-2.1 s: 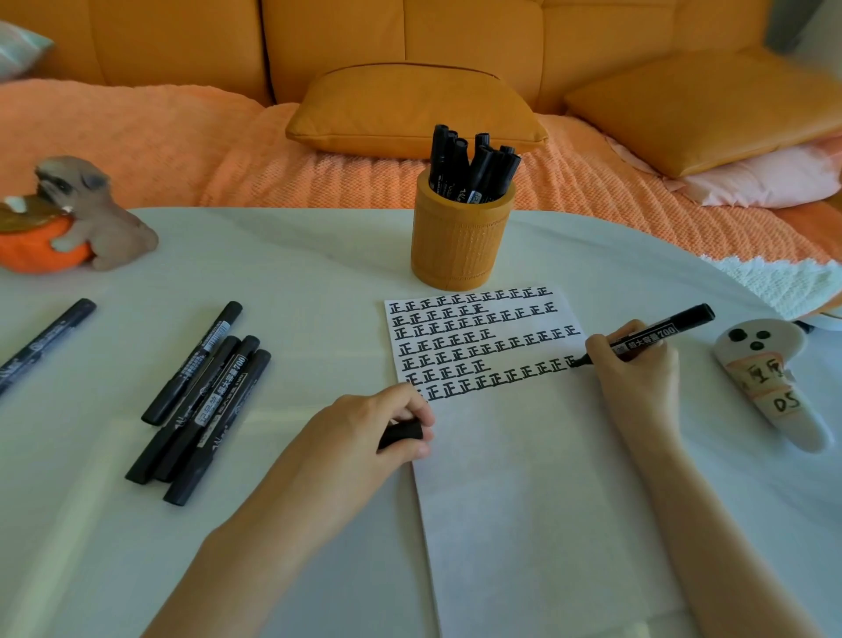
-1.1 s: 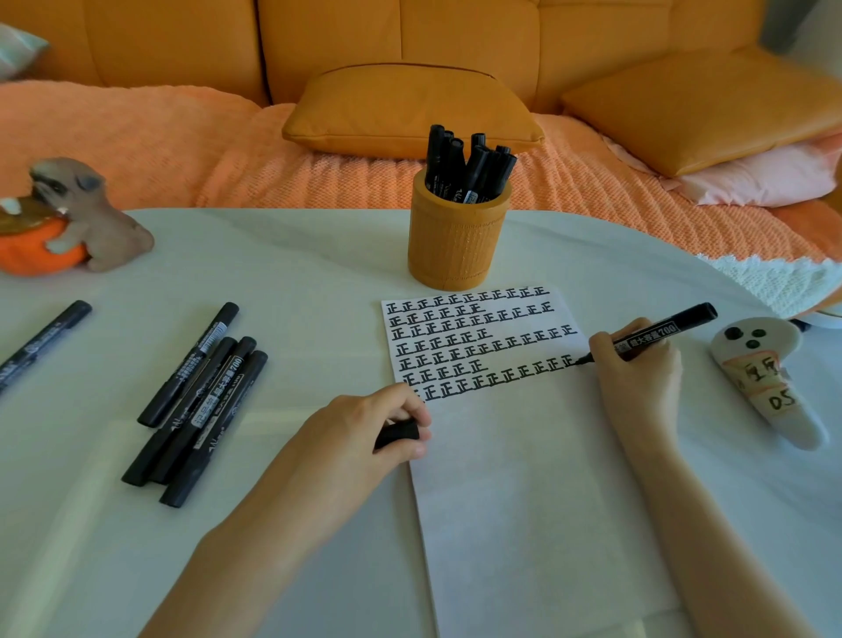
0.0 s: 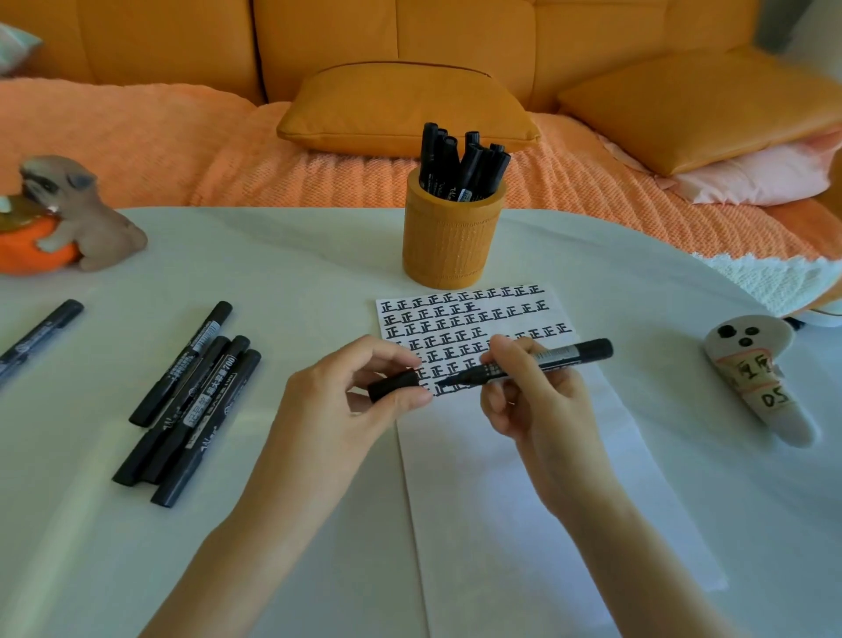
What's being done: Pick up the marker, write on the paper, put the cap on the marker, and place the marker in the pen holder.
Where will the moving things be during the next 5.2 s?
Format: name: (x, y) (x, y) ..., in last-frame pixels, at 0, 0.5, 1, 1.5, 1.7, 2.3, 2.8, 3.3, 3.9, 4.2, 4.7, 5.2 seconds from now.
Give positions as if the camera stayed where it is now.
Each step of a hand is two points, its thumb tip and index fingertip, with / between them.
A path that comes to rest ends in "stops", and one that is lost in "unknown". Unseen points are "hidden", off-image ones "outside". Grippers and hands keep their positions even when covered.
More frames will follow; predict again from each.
black marker: (526, 364) (481, 372) (465, 368) (407, 366) (416, 390) (471, 196) (461, 151) (442, 159) (439, 168) hidden hidden hidden
black marker: (207, 428) (207, 428) (207, 428) (207, 428) (207, 428) (207, 428) (207, 428) (207, 428) (207, 428) (220, 422) (242, 412) (263, 403)
black marker cap: (393, 385) (412, 391) (397, 387) hidden hidden hidden hidden hidden hidden hidden hidden hidden
left hand: (433, 397)/(425, 368) (447, 405)/(420, 387) (435, 392)/(416, 385) (402, 363)/(393, 374) (426, 365)/(405, 391) (348, 351)/(361, 381) (334, 355)/(351, 376) (324, 355)/(336, 369) (317, 356)/(328, 370) (298, 356)/(309, 367) (257, 390)/(247, 356) (276, 398)/(275, 368)
right hand: (493, 341)/(493, 361) (448, 356)/(442, 385) (428, 357)/(427, 383) (429, 365)/(450, 359) (395, 393)/(402, 371) (478, 177)/(508, 122) (466, 138)/(478, 91) (438, 155)/(447, 113) (433, 176)/(435, 144) (440, 178)/(444, 128) (461, 323)/(438, 304) (456, 359)/(435, 345)

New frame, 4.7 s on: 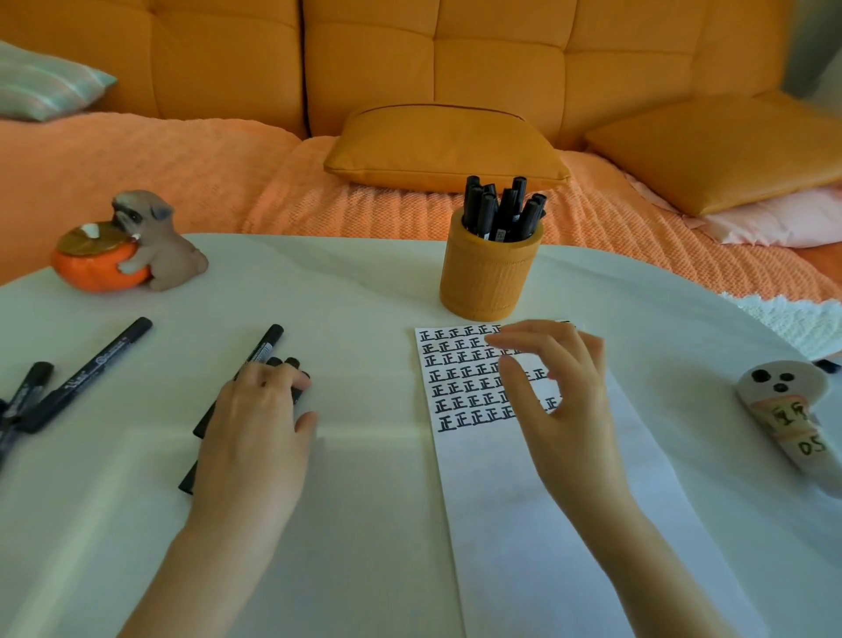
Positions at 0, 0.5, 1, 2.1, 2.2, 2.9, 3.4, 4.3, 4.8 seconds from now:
black marker: (298, 431) (316, 423) (461, 423) (505, 416) (515, 422) (694, 372) (696, 380) stops
left hand: (308, 410)/(299, 377) (324, 419)/(324, 390) (466, 435)/(439, 401) (492, 433)/(479, 445) (505, 440)/(497, 441) (467, 466)/(470, 450) (466, 475)/(470, 461) stops
right hand: (505, 358)/(485, 340) (498, 392)/(480, 377) (461, 394)/(437, 399) (533, 369)/(515, 399) (503, 392)/(514, 414) (642, 346)/(647, 374) (649, 364)/(654, 387) (647, 360)/(648, 389) (646, 367)/(649, 387)

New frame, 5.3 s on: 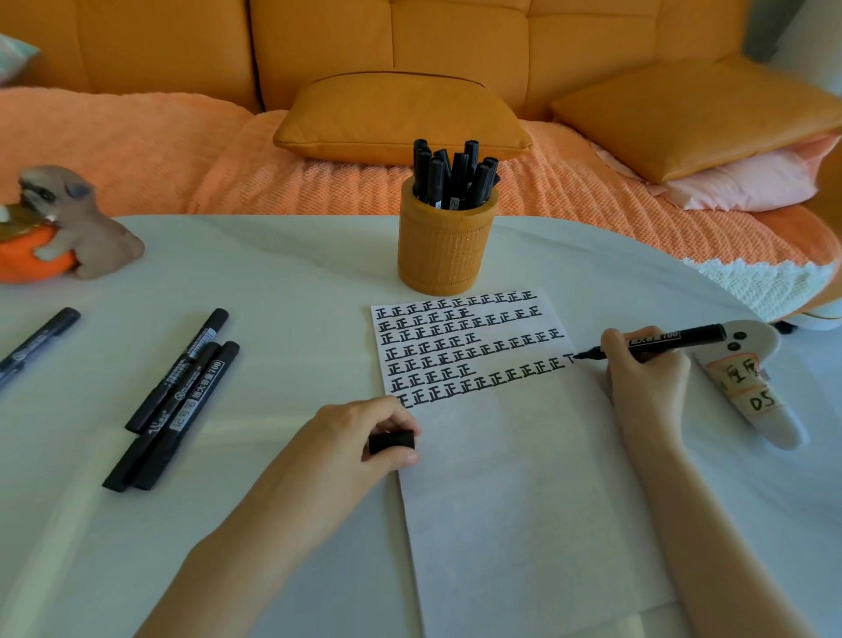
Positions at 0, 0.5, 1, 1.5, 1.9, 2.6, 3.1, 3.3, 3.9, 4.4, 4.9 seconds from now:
black marker: (650, 343) (647, 343) (640, 343) (648, 344) (643, 344) (663, 343) (569, 345) (525, 359) (478, 377) (465, 371) (405, 366)
black marker cap: (392, 442) (392, 442) (392, 442) (392, 443) (392, 442) (393, 441) (404, 398) (407, 398) (415, 403) hidden hidden
left hand: (420, 452)/(420, 441) (420, 452)/(420, 442) (419, 452)/(420, 440) (419, 454)/(423, 441) (419, 453)/(423, 440) (421, 451)/(421, 438) (435, 411)/(418, 386) (436, 408)/(417, 389) (450, 410)/(431, 406) (440, 391)/(439, 392) (397, 361)/(389, 383)
right hand: (610, 335)/(618, 355) (609, 333)/(615, 356) (602, 334)/(609, 355) (607, 340)/(617, 355) (603, 338)/(613, 355) (621, 334)/(628, 349) (527, 318)/(547, 355) (487, 333)/(514, 369) (451, 351)/(475, 403) (430, 341)/(464, 404) (415, 372)/(433, 351)

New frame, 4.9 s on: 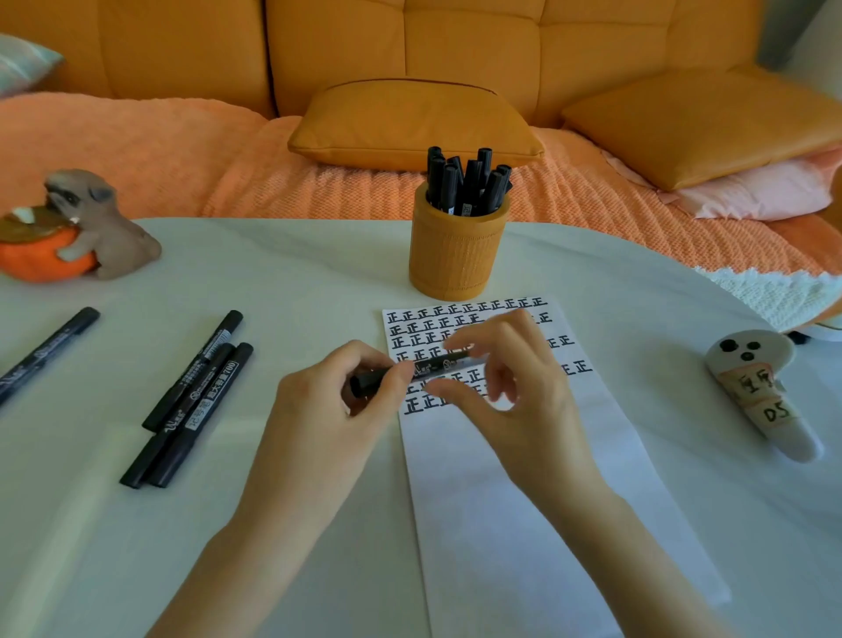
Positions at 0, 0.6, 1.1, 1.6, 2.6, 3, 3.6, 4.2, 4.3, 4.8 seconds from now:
black marker: (418, 370) (459, 281) (504, 143) (478, 174) hidden hidden hidden hidden hidden hidden
black marker: (203, 414) (203, 414) (203, 414) (203, 414) (229, 366) (209, 368) (357, 392) (405, 399) (410, 397) (420, 392)
left hand: (411, 365)/(402, 386) (378, 344)/(386, 386) (352, 349)/(362, 378) (334, 355)/(348, 376) (235, 396)/(228, 365) (237, 404)/(227, 370) (353, 412)/(360, 396) (394, 404)/(383, 438) (396, 404)/(385, 439) (409, 404)/(391, 440)
right hand: (428, 376)/(446, 355) (451, 270)/(474, 212) (506, 131)/(539, 75) (476, 175)/(481, 134) (430, 403)/(408, 397) (430, 402)/(404, 395) (389, 391)/(385, 391) (420, 373)/(400, 392) (425, 372)/(402, 390) (438, 363)/(421, 390)

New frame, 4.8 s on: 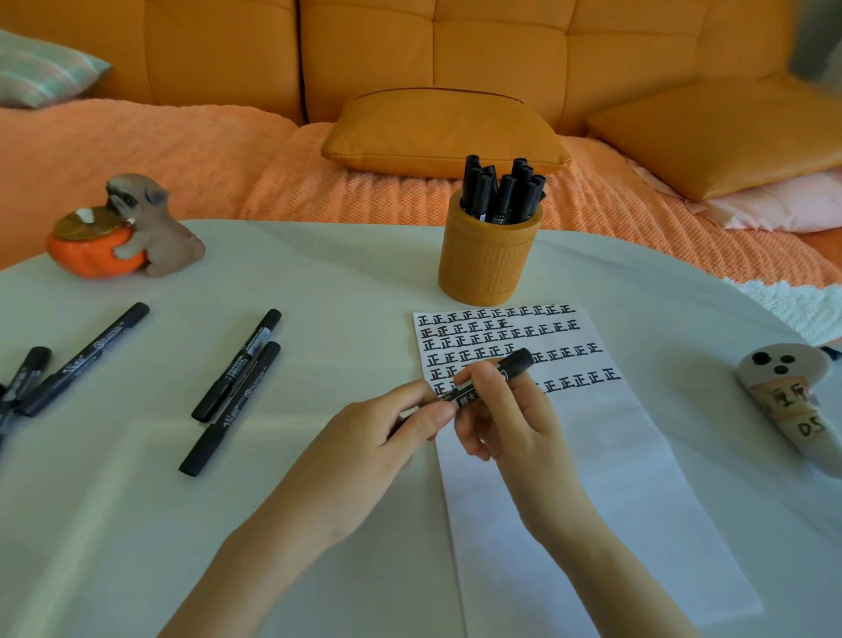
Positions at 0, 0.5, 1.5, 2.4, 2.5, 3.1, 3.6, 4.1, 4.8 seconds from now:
black marker: (460, 393) (502, 395) (516, 399) (513, 401) (516, 400) (513, 404) stops
black marker cap: hidden (411, 432) (413, 461) stops
left hand: (453, 404)/(432, 438) (450, 414)/(458, 417) (438, 473)/(458, 456) stops
right hand: (476, 365)/(459, 391) (470, 372)/(491, 384) (471, 383)/(489, 409) (472, 384)/(488, 409) (473, 384)/(489, 407) (470, 393)/(490, 416) (473, 386)/(491, 411) (464, 386)/(485, 412) (465, 392)/(486, 417)

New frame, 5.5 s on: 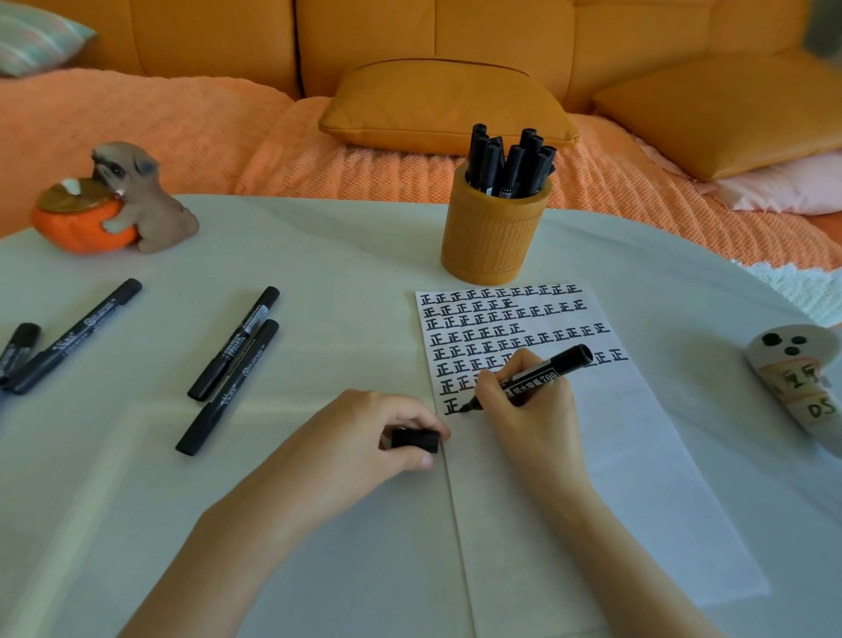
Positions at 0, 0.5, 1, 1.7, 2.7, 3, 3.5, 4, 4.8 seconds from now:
black marker: (526, 380) (545, 366) (530, 367) (512, 369) (452, 347) (449, 375) (514, 231) (572, 125) (514, 154)
black marker cap: (416, 439) (415, 425) (421, 396) (447, 391) hidden hidden hidden hidden hidden
left hand: (438, 458)/(459, 437) (439, 441)/(458, 421) (453, 414)/(433, 393) (467, 409)/(455, 398) (438, 356)/(436, 365) (447, 358)/(431, 389) (406, 333)/(417, 369) (399, 334)/(411, 367) (388, 336)/(403, 362)
right hand: (482, 372)/(502, 394) (492, 346)/(513, 373) (492, 337)/(520, 377) (480, 346)/(508, 388) (512, 314)/(514, 357) (436, 373)/(427, 347) (508, 226)/(552, 148) (574, 121)/(619, 66) (511, 158)/(522, 116)

